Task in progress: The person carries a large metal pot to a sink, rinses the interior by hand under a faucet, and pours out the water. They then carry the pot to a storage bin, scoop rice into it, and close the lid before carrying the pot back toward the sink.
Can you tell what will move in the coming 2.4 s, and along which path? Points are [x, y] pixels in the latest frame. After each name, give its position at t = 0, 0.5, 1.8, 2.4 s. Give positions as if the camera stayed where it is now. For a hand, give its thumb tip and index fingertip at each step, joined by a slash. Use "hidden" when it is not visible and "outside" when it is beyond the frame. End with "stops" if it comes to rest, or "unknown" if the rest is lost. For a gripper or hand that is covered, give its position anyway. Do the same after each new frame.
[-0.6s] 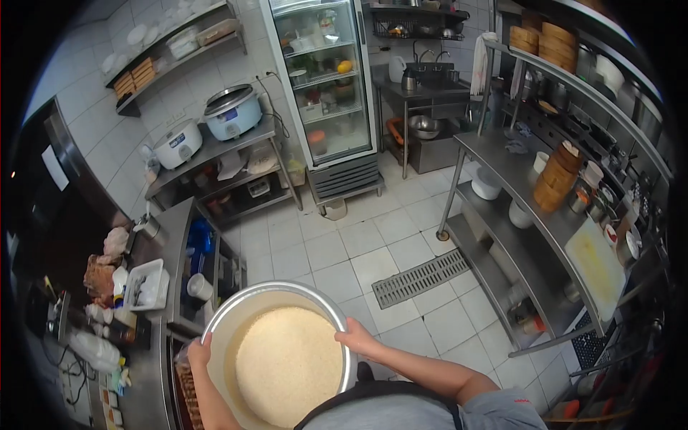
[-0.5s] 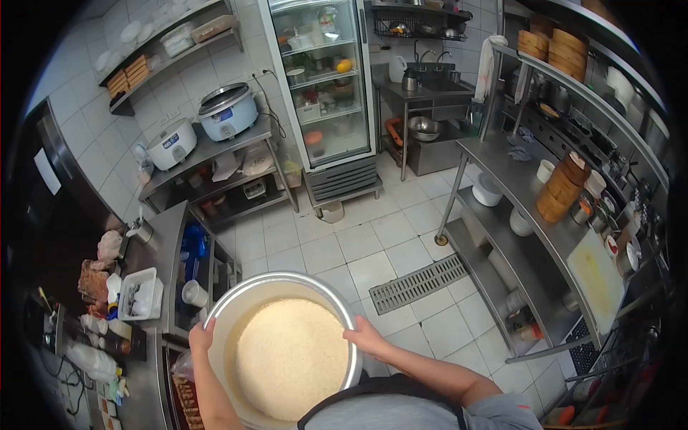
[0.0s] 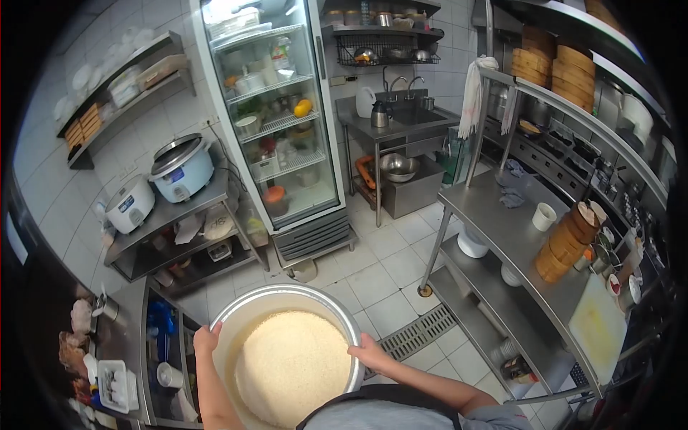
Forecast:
large metal pot of rice: [286, 359] [311, 249] [416, 126] [431, 113]
left hand: [219, 323]/[209, 331] [270, 219]/[258, 225] [401, 105]/[395, 110] [414, 97]/[409, 101]
right hand: [349, 348]/[349, 340] [361, 246]/[359, 245] [454, 126]/[452, 129] [461, 113]/[462, 117]

